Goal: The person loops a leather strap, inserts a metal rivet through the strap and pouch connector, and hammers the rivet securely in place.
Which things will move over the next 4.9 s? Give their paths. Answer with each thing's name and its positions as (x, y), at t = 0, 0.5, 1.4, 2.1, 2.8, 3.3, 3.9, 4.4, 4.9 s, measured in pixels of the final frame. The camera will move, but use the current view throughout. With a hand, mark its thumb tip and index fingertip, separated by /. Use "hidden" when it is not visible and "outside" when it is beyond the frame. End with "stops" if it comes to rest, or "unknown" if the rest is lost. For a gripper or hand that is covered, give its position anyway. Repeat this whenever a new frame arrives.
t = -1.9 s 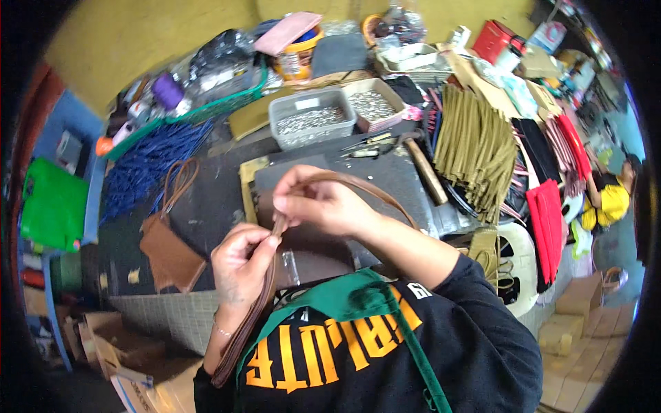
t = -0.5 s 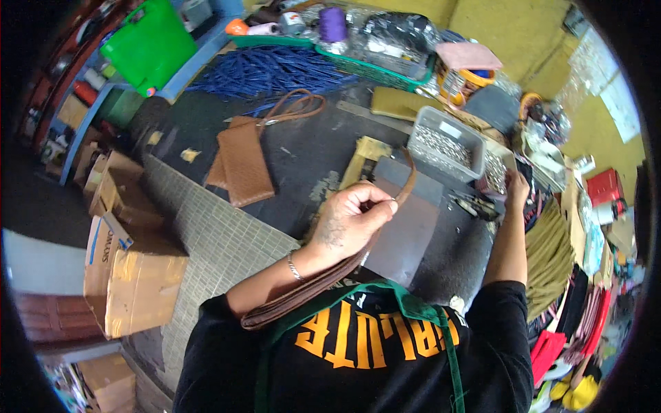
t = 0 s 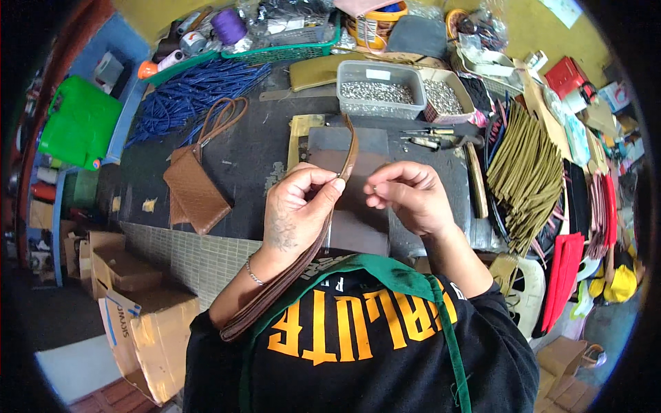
brown leather strap: (353, 148) (364, 152) (369, 154) (401, 183) (484, 207) (480, 237) (476, 253) (496, 217) (480, 235)
brown leather zip pouch: (279, 287) (273, 286) (271, 290) (252, 321) (252, 306) (251, 310) (248, 311) (251, 306) (249, 314)
metal rivet post: (369, 190) (352, 188) (359, 195) (359, 256) (340, 208) (340, 219) (337, 221) (340, 218) (342, 218)
left hand: (336, 183)/(336, 180) (344, 190)/(344, 187) (355, 200)/(350, 200) (358, 255)/(352, 252) (339, 216)/(337, 209) (334, 228)/(335, 220) (333, 230)/(327, 222) (336, 224)/(332, 215) (344, 228)/(336, 219)
right hand: (384, 182)/(375, 175) (360, 193)/(357, 188) (365, 200)/(362, 176) (417, 107)/(414, 94) (377, 186)/(381, 169) (354, 214)/(355, 200) (353, 223)/(353, 210) (348, 226)/(355, 201) (348, 223)/(369, 205)

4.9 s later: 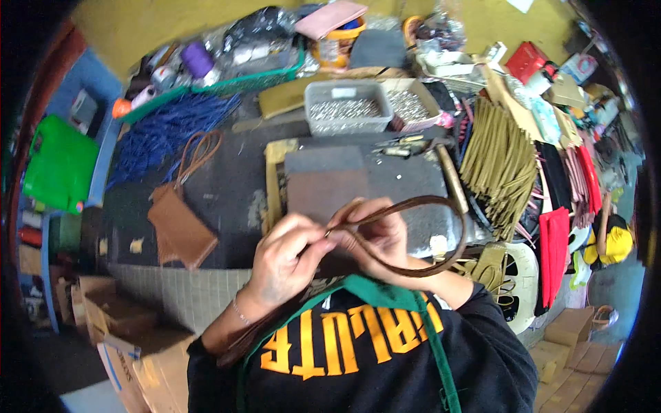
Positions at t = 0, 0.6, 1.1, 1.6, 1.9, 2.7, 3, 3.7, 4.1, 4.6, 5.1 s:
brown leather strap: (462, 227) (457, 197) (438, 178) (451, 187) (441, 197) (448, 246) (455, 253) (463, 267) (462, 271) (460, 213) (436, 175)
metal rivet post: (328, 232) (336, 248) hidden hidden hidden hidden hidden hidden hidden hidden hidden
metal rivet cap: hidden hidden hidden hidden hidden hidden (334, 242) (338, 259) (336, 262) hidden hidden
left hand: (332, 242)/(324, 234) (333, 254)/(326, 247) (327, 247)/(323, 238) (335, 254)/(331, 243) (321, 251)/(316, 241) (327, 271)/(328, 262) (323, 268)/(328, 257) (323, 271)/(326, 264) (322, 273)/(325, 265) (323, 262)/(321, 252) (325, 249)/(317, 228)
right hand: (335, 236)/(353, 217) (362, 100)/(364, 99) (363, 124)/(368, 120) (369, 122)/(370, 120) (358, 108)/(359, 107) (351, 184)/(349, 180) (339, 238)/(335, 235) (343, 260)/(336, 258) (342, 265)/(336, 259) (333, 262)/(328, 247) (321, 240)/(318, 228)

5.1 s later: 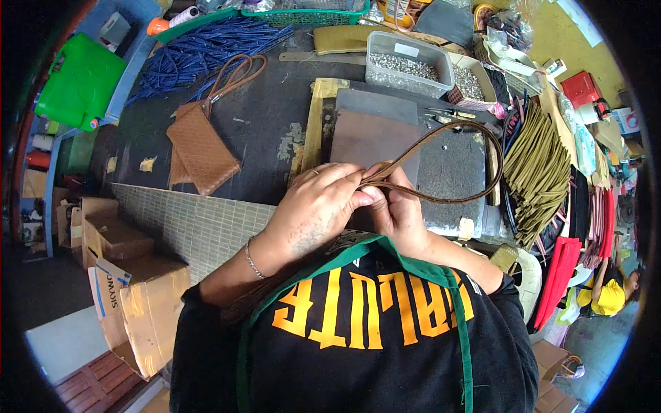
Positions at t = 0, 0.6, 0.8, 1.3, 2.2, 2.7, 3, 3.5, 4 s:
brown leather strap: (500, 155) (452, 121) (447, 119) (458, 142) (414, 227) (351, 157) (355, 152) (421, 115) (400, 141)
brown leather zip pouch: (258, 294) (263, 273) (271, 262) (244, 271) (235, 226) (245, 215) (243, 211) (246, 214) (225, 226)
left hand: (366, 199)/(362, 174) (356, 184)/(356, 188) (352, 175)/(349, 194) (351, 194)/(347, 186) (323, 178)/(325, 168) (328, 142)/(343, 159) (336, 151)/(349, 156) (341, 156)/(352, 164) (346, 165)/(348, 168)
right hand: (365, 188)/(364, 174) (370, 183)/(365, 168) (374, 178)/(361, 159) (359, 168)/(366, 159) (358, 192)/(353, 170) (361, 169)/(346, 143) (364, 160)/(349, 136) (366, 159)/(347, 131) (353, 169)/(350, 162)

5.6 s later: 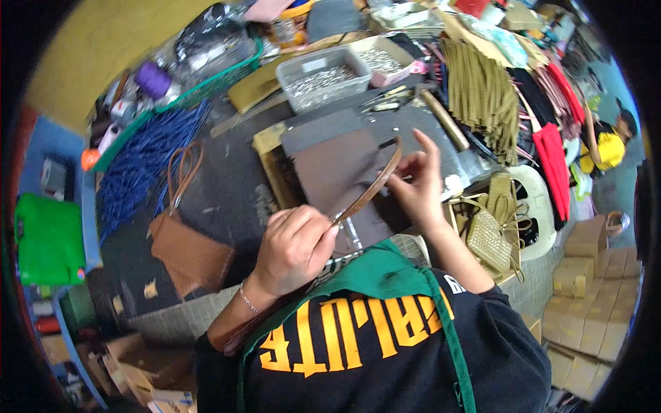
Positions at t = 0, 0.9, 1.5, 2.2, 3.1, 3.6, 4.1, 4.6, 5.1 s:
brown leather strap: (380, 181) (422, 171) (406, 165) (469, 205) (461, 255) (480, 231) (413, 199) (395, 201) (383, 187)
brown leather zip pouch: (248, 330) (246, 331) (241, 332) (248, 318) (249, 327) (247, 330) (245, 325) (244, 323) (256, 305)
left hand: (332, 229)/(327, 228) (360, 254)/(354, 248) (365, 260)/(359, 255) (339, 227)/(335, 224) (330, 241)/(332, 231) (332, 247)/(337, 237) (340, 237)/(336, 231) (357, 245)/(352, 243) (331, 236)/(330, 237)
right hand: (384, 168)/(401, 140) (429, 104)/(429, 93) (407, 86)/(406, 81) (383, 156)/(381, 153) (357, 228)/(350, 223) (372, 220)/(373, 216) (434, 201)/(446, 195) (394, 180)/(393, 153) (427, 159)/(416, 144)

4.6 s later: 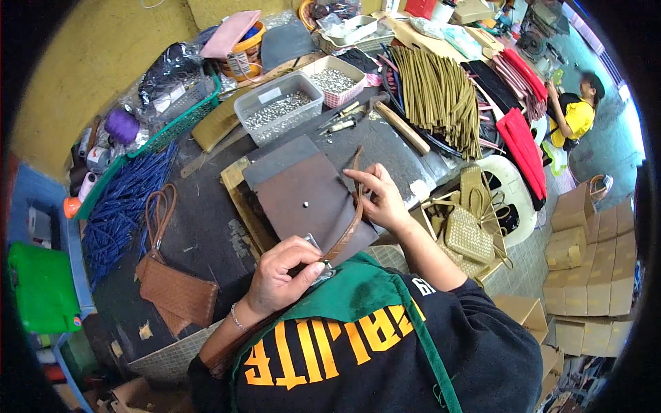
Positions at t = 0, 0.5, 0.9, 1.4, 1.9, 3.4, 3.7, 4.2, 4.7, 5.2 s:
brown leather strap: (355, 217) (343, 205) (318, 189) (371, 193) (436, 210) (424, 221) (425, 219) (436, 223) (445, 267) (445, 272)
brown leather zip pouch: (229, 351) (237, 333) (237, 301) (224, 360) (233, 347) (235, 368) (235, 368) (237, 368) (235, 373) (254, 378)
left hand: (322, 265)/(318, 264) (296, 261)/(296, 262) (224, 244)/(235, 242) (285, 288)/(281, 282) (298, 256)/(299, 253) (304, 268)/(294, 251) (310, 267)/(301, 265) (308, 273)/(305, 265) (310, 279)/(312, 266) (323, 269)/(316, 257)
right hand: (355, 196)/(349, 170) (386, 168)/(373, 157) (400, 172)/(397, 151) (423, 121)/(417, 106) (330, 195)/(325, 183) (309, 253)/(318, 226) (316, 256)/(324, 236) (321, 267)/(318, 256) (317, 266)/(322, 258) (334, 263)/(332, 252)

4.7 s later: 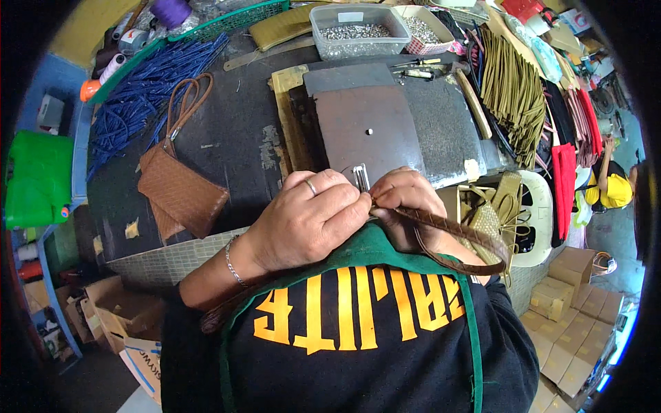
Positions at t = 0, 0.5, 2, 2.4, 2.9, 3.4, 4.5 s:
brown leather strap: (503, 258) (501, 263) (522, 187) (520, 189) (521, 190) (524, 197) (526, 196)
brown leather zip pouch: (227, 308) (251, 320) (271, 326) (273, 320) (268, 319) (267, 321) hidden
metal rivet cap: (369, 131) (369, 131) hidden (397, 183) stops
left hand: (353, 217)/(363, 202) (373, 209)/(373, 193) (378, 215)/(384, 206) (376, 210)/(381, 197) stops
right hand: (366, 204)/(380, 197) (387, 208)/(395, 194) (380, 143)/(375, 132) (398, 183)/(390, 182) (397, 188)/(388, 185) (401, 190)/(388, 186) (395, 189)/(387, 187)

